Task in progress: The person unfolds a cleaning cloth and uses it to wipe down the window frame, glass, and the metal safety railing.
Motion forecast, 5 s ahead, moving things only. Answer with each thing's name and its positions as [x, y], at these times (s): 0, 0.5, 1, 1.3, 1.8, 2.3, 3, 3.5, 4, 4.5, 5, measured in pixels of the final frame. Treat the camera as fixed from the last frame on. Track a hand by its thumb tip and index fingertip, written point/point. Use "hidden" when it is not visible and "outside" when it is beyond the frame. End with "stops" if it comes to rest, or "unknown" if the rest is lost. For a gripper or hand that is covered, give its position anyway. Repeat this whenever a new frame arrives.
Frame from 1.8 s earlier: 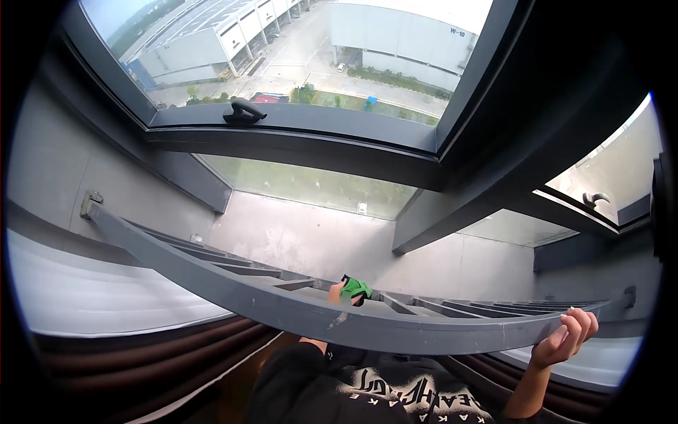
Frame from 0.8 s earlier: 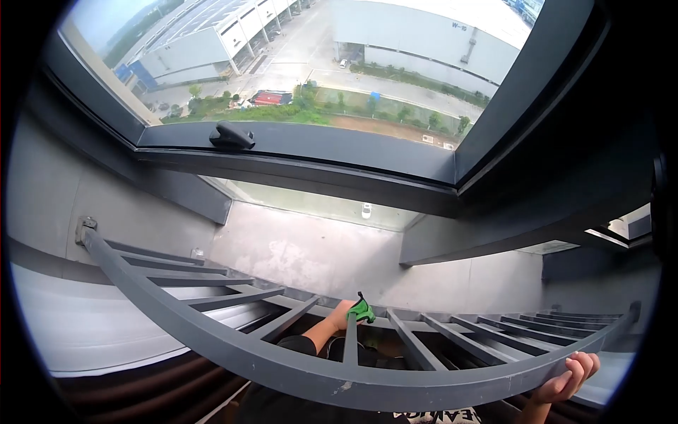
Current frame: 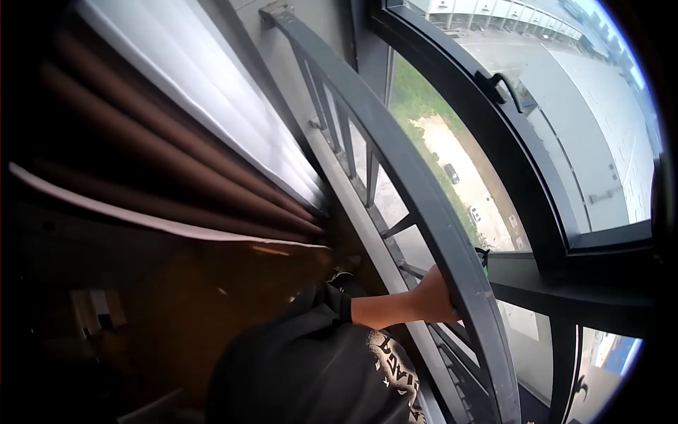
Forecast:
green cleaning cloth: [484, 263] [437, 260] [411, 259] [406, 263] [286, 318] [267, 366] [471, 342] [464, 336] [471, 341] [459, 327] [430, 304]

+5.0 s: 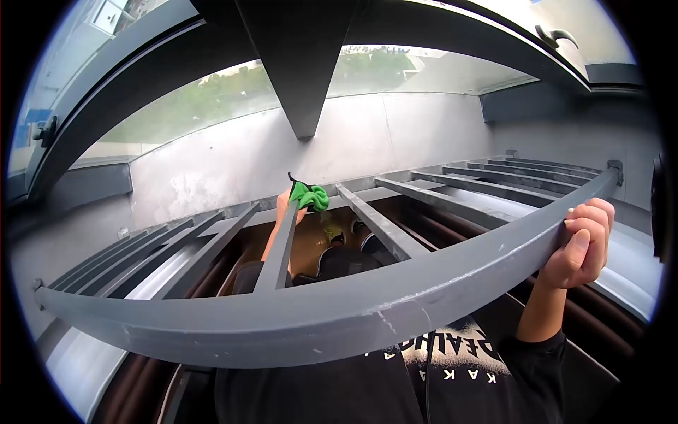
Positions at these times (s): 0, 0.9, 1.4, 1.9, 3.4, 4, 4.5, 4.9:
green cleaning cloth: [308, 196] [294, 216] [307, 191] hidden [322, 232] [310, 184] [299, 190] [289, 196]
left hand: [309, 198]/[305, 194] [300, 224]/[291, 215] [308, 191]/[302, 190] [284, 230]/[278, 215] [282, 217]/[256, 195] [286, 185]/[280, 179] [288, 182]/[282, 178] [286, 219]/[273, 210]
right hand: [577, 233]/[573, 224] [583, 201]/[578, 200] [573, 212]/[566, 201] [578, 194]/[567, 191] [578, 182]/[575, 173] [587, 193]/[573, 176] [584, 187]/[571, 180] [585, 196]/[570, 189]

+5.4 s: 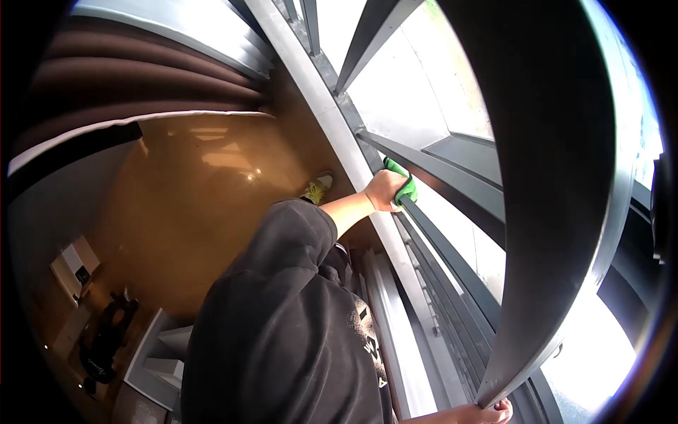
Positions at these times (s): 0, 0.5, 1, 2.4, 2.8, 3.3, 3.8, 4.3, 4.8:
green cleaning cloth: [403, 181] [400, 183] [466, 264] [481, 324] [486, 318] [426, 241] [451, 317] [440, 273] [413, 231]
left hand: [408, 201]/[406, 194] [400, 194]/[402, 188] [470, 282]/[469, 267] [504, 347]/[505, 346] [486, 328]/[476, 324] [428, 251]/[422, 245] [499, 356]/[490, 349] [449, 291]/[440, 284] [420, 239]/[412, 235]
right hand: [511, 411]/[503, 400] [507, 413]/[505, 404] [508, 409]/[509, 401] [495, 412]/[502, 408] [495, 414]/[501, 406] [495, 415]/[501, 406] [495, 416]/[500, 406] outside/[490, 414] [482, 421]/[488, 414]

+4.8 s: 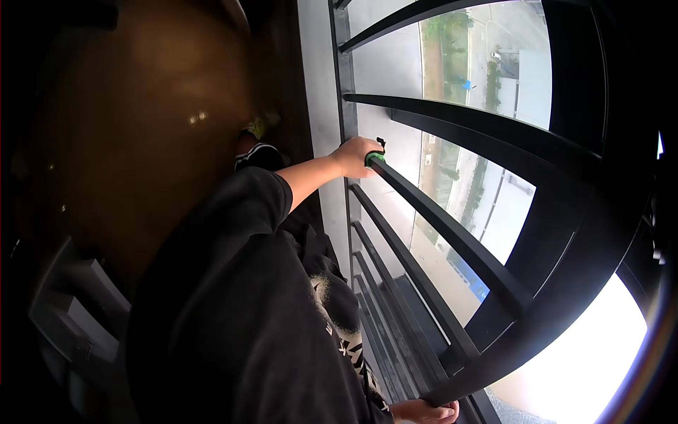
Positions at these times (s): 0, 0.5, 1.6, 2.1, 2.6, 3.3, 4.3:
green cleaning cloth: [375, 157] [436, 188] [442, 239] [372, 193] [362, 151] hidden [442, 257]
left hand: [380, 168]/[372, 161] [444, 228]/[442, 217] [477, 235]/[499, 218] [401, 178]/[418, 169] [331, 142]/[343, 135] [329, 146]/[339, 141] [473, 285]/[485, 239]
right hand: [452, 405]/[453, 397] [455, 409]/[454, 398] [453, 379]/[454, 375] [453, 380]/[455, 375] [446, 390]/[451, 382] [448, 387]/[452, 379] [441, 376]/[441, 373]

